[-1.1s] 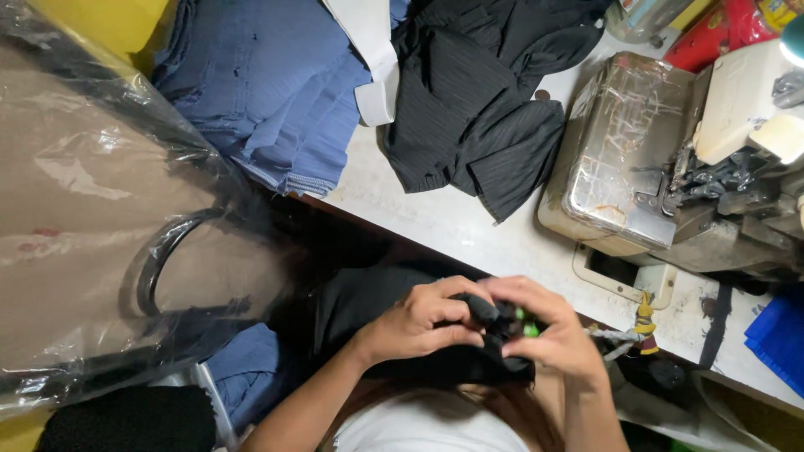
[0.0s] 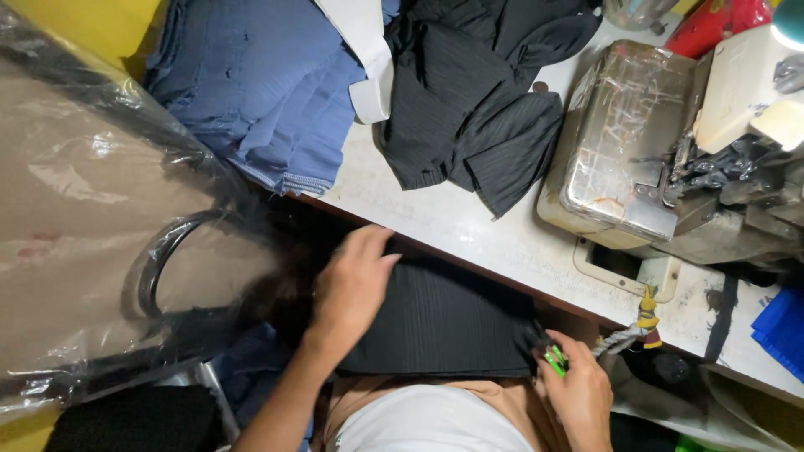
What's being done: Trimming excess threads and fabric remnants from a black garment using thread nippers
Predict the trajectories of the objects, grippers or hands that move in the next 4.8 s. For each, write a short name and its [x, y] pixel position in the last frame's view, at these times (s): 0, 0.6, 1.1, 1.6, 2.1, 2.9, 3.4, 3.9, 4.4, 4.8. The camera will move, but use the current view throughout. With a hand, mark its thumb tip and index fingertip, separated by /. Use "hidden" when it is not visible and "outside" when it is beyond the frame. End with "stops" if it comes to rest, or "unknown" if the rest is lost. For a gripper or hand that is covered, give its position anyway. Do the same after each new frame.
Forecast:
green-handled thread nippers: [551, 357] [553, 348] [513, 288] [552, 301] [491, 234] [548, 320] [550, 357] [574, 355] [567, 357] [552, 369]
black ribbed fabric piece: [513, 153] [470, 218] [431, 251] [468, 254] [461, 293] [476, 322] [431, 340] [430, 311] [445, 353] [445, 353]
black ribbed fabric piece: [433, 116] [433, 116] [433, 116] [433, 116] [433, 116] [433, 116] [433, 116] [433, 116] [450, 152] [475, 228]
left hand: [397, 261]/[389, 240] [479, 275]/[461, 277] [462, 325]/[468, 320] [485, 258]/[484, 261] [467, 302]/[465, 301] [434, 319]/[454, 327] [308, 344]/[322, 344] [293, 315]/[311, 317] [447, 173]/[433, 164] [461, 247]/[436, 248]
right hand: [541, 356]/[549, 332] [526, 356]/[557, 316] [509, 293]/[512, 275] [540, 299]/[556, 275] [500, 238]/[494, 224] [523, 321]/[523, 314] [554, 357]/[539, 337] [579, 363]/[561, 320] [575, 368]/[551, 321] [553, 368]/[534, 334]

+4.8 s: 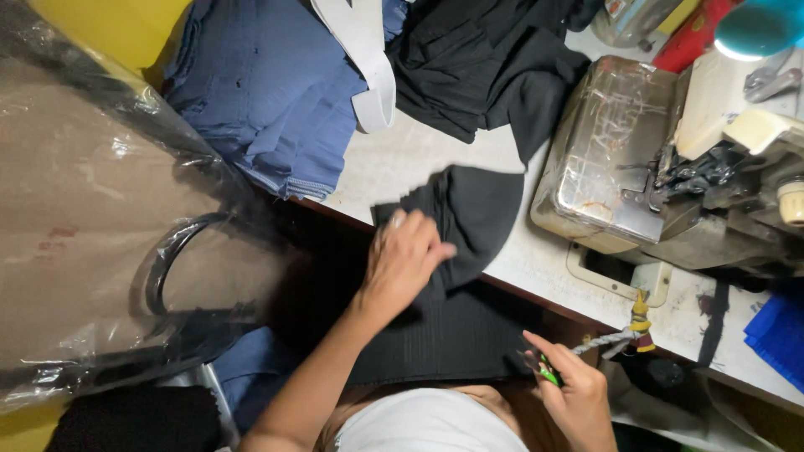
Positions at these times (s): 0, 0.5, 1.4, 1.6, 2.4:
green-handled thread nippers: [543, 368] [455, 288] [549, 297] [536, 281] [508, 300]
black ribbed fabric piece: [462, 223] [449, 268] [456, 240] [420, 250] [442, 299]
black ribbed fabric piece: [538, 107] [538, 107] [538, 107] [498, 141] [491, 153]
left hand: [454, 247]/[430, 248] [425, 330]/[402, 329] [478, 238]/[463, 231] [453, 271]/[437, 271] [436, 287]/[432, 286]
right hand: [544, 367]/[526, 333] [460, 291]/[458, 268] [539, 301]/[553, 279] [536, 294]/[541, 270] [481, 301]/[486, 289]

